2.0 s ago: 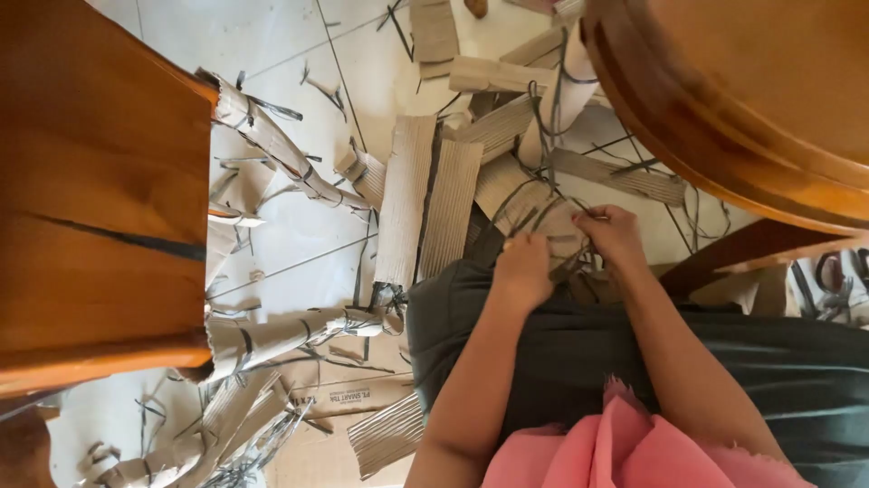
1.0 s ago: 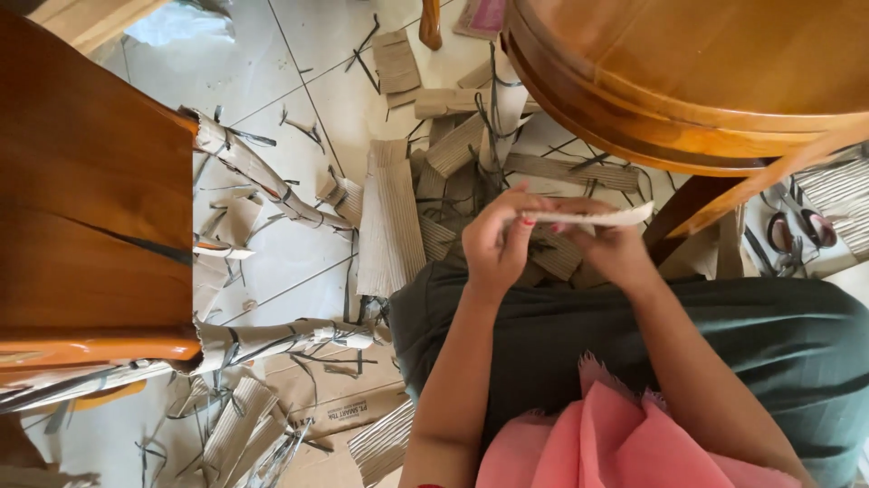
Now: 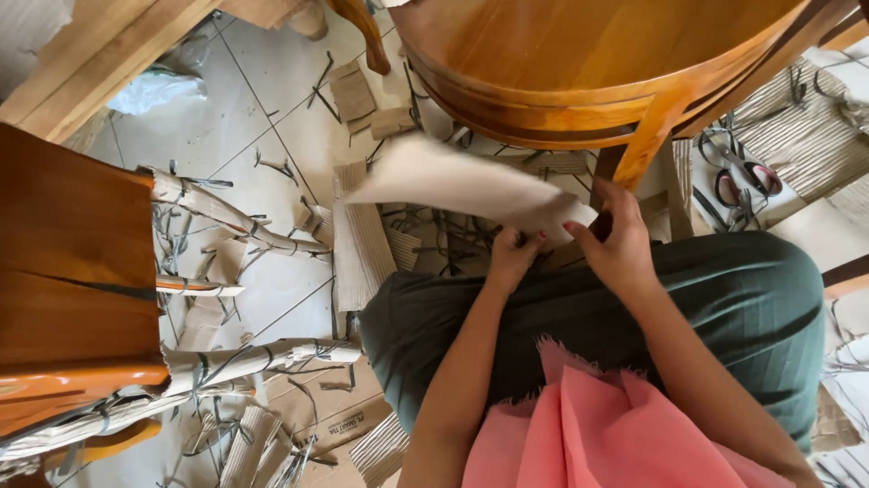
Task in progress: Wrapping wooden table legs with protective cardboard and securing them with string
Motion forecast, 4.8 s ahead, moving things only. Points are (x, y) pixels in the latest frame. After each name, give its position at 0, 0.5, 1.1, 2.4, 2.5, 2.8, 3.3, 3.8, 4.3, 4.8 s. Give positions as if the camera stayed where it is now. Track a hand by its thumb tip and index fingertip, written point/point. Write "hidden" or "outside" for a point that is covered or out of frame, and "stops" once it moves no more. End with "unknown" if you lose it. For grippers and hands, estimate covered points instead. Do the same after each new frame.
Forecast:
corrugated cardboard strip: (468, 187) (545, 210) (594, 193) (615, 182) (606, 177) (597, 185) (620, 183) (626, 177) (613, 191) (579, 193)
black plastic string: hidden hidden hidden (617, 204) (608, 198) (606, 195) (658, 207) (740, 142) (687, 137) (668, 155)
left hand: (546, 226)/(536, 235) (567, 251)/(585, 243) (585, 258)/(566, 220) (592, 201)/(604, 195) (599, 199)/(607, 190) (584, 176)/(553, 153) (614, 169)/(578, 127) (618, 167)/(596, 130) (561, 159)/(558, 159) (550, 139)/(526, 115)
right hand: (569, 222)/(602, 183) (603, 208)/(613, 209) (644, 175)/(617, 169) (636, 181)/(650, 182) (618, 189)/(627, 180) (621, 193)/(622, 191) (686, 201)/(687, 196) (773, 167)/(760, 152) (710, 149)/(705, 143) (628, 149)/(623, 133)

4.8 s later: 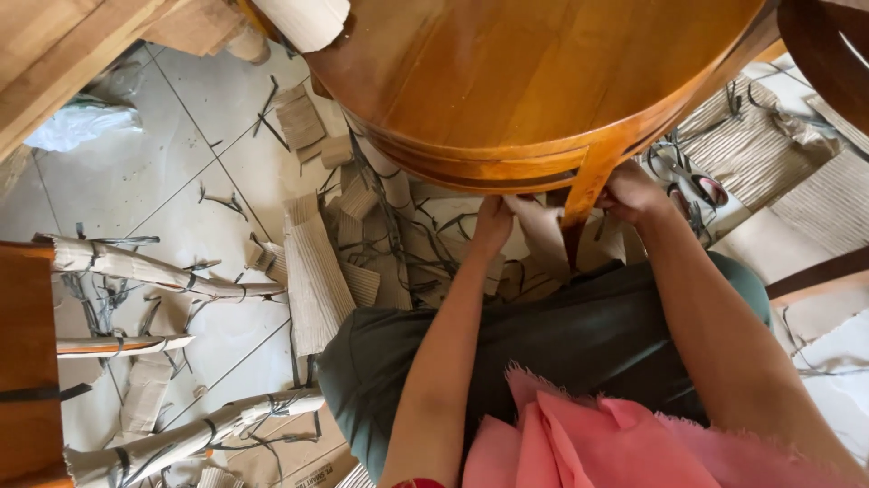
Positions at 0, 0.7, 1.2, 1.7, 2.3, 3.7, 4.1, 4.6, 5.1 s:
corrugated cardboard strip: (540, 230) (561, 277) (584, 219) (582, 220) (596, 212) (594, 229) (598, 230) (596, 207) (582, 200)
black plastic string: (627, 193) (602, 224) hidden hidden hidden (653, 223) (669, 227) (641, 186) (593, 188)
left hand: (507, 176)/(480, 150) (504, 191)/(522, 203) (530, 204)/(540, 206) (521, 195)/(536, 186) (567, 215)/(573, 229) (552, 199)/(567, 204) (563, 206)/(574, 209) (580, 223)/(577, 230) (574, 223)/(576, 234)
right hand: (587, 177)/(580, 160) (550, 306)/(594, 231) (593, 213)/(637, 198) (575, 203)/(640, 191) (574, 192)/(648, 188) (632, 236)/(653, 211) (630, 220)/(651, 207) (603, 179)/(645, 159) (591, 192)/(622, 168)

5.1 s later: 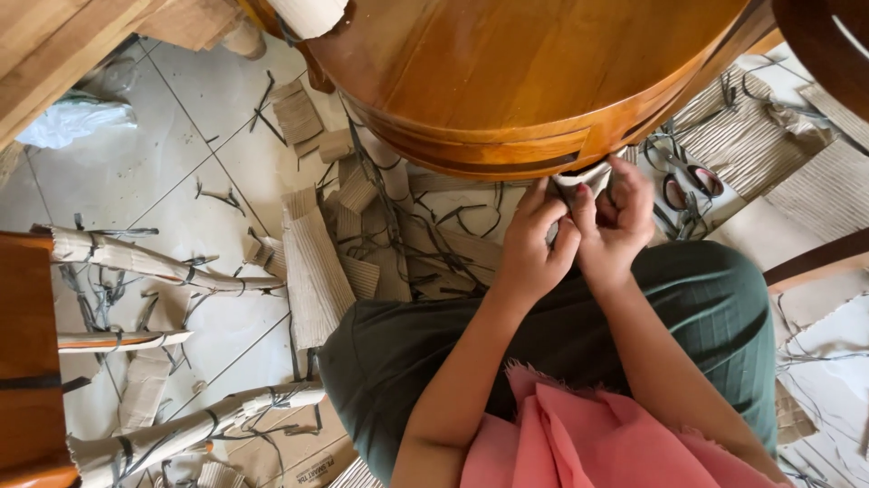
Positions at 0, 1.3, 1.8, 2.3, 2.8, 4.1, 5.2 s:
corrugated cardboard strip: (576, 190) (575, 182) (567, 186) (580, 185) (586, 204) (598, 193) (592, 187)
black plastic string: (587, 178) (468, 203) (539, 208) (569, 187) (593, 188) (614, 189) (597, 189)
left hand: (567, 212)/(569, 223) (469, 189)/(471, 200) (537, 244)/(544, 252) (616, 249)/(606, 238) (577, 207)/(592, 188) (599, 189)/(614, 188) (590, 205)/(601, 203)
right hand: (584, 182)/(614, 157) (549, 176)/(596, 169) (548, 169)/(601, 163) (554, 172)/(611, 175) (608, 173)/(594, 188) (610, 202)/(614, 204) (597, 203)/(595, 184)

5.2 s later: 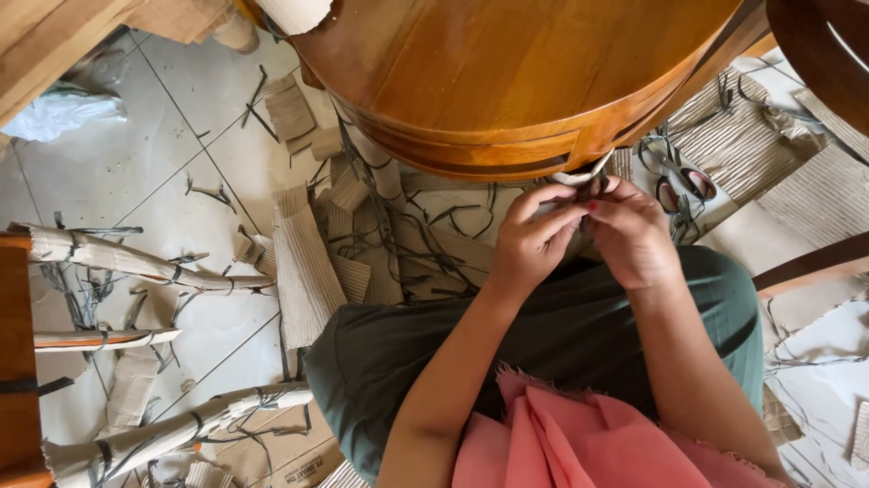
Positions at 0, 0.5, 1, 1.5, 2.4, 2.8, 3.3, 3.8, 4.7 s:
corrugated cardboard strip: (581, 190) (575, 211) (574, 207) (578, 200) (565, 220) stops
black plastic string: (587, 192) (578, 192) (578, 181) (584, 191) (569, 187) (569, 186) (563, 189) (568, 193) (565, 196)
left hand: (578, 209)/(589, 207) (557, 196)/(561, 199) (552, 192)/(556, 197) (577, 191)/(584, 187) (569, 192)/(564, 183) (559, 191)/(539, 174) (558, 204)/(527, 189) (567, 205)/(533, 172) (565, 206)/(528, 184)
right hand: (587, 206)/(585, 187) (599, 184)/(592, 193) (615, 152)/(600, 173) (574, 211)/(583, 212) (588, 190)/(574, 201) (588, 186)/(573, 194) (587, 185)/(573, 190) (579, 196)/(580, 197) (566, 201)/(570, 198)

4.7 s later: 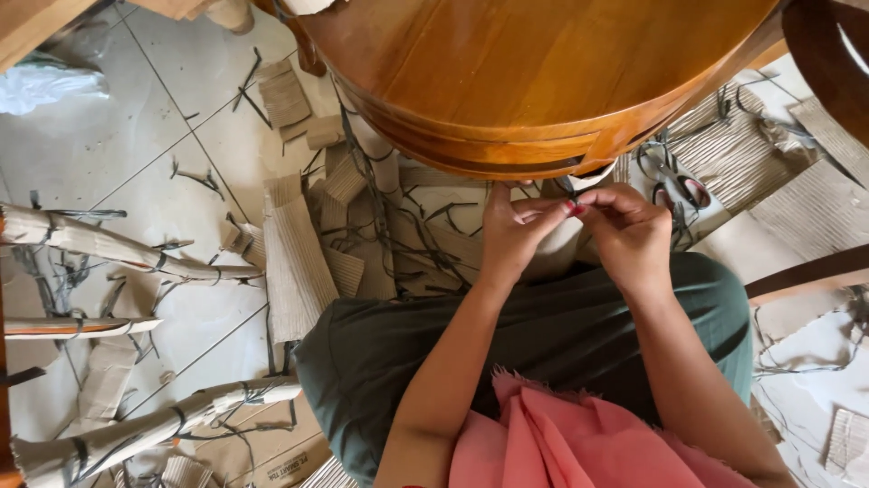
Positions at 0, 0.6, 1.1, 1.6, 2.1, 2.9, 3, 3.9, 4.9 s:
corrugated cardboard strip: (565, 233) (565, 233) (565, 233) (565, 233) (565, 233) (565, 233) (565, 233) (557, 212) (579, 198)
black plastic string: hidden hidden (432, 251) (437, 258) (443, 225) (521, 244) (531, 246) (579, 214) (581, 208)
left hand: (571, 207)/(533, 183) (554, 200)/(521, 200) (458, 295)/(441, 276) (477, 329)/(461, 326) (433, 239)/(441, 234) (501, 244)/(507, 242) (502, 252)/(510, 255) (539, 208)/(525, 210) (552, 221)/(545, 200)
right hand: (573, 203)/(577, 200) (591, 188)/(600, 220) (494, 297)/(493, 288) (455, 272)/(460, 266) (477, 251)/(474, 251) (553, 245)/(549, 240) (570, 238)/(571, 226) (593, 224)/(596, 226) (594, 222)/(592, 223)

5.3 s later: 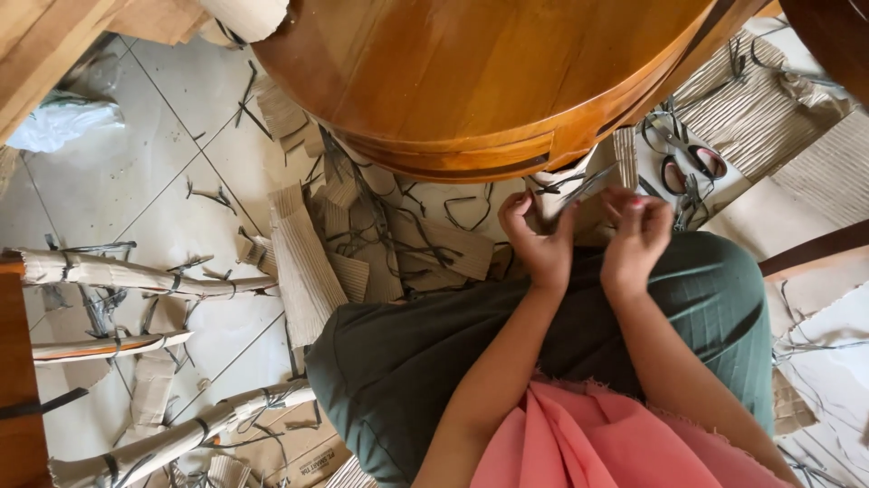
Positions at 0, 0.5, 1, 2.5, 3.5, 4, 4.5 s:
black plastic string: (587, 186) (579, 196) hidden (539, 255) (548, 237) (542, 227) (536, 217)
left hand: (575, 202)/(530, 196) (575, 195)/(529, 193) (488, 182)/(512, 179) (544, 232)/(544, 247) (555, 214)/(560, 208) (546, 215)/(552, 221) (542, 219)/(548, 224)
right hand: (638, 200)/(636, 204) (596, 184)/(595, 181) (609, 147)/(601, 147) (543, 231)/(535, 215) (545, 244)/(551, 224) (555, 240)/(583, 206) (569, 231)/(546, 240)

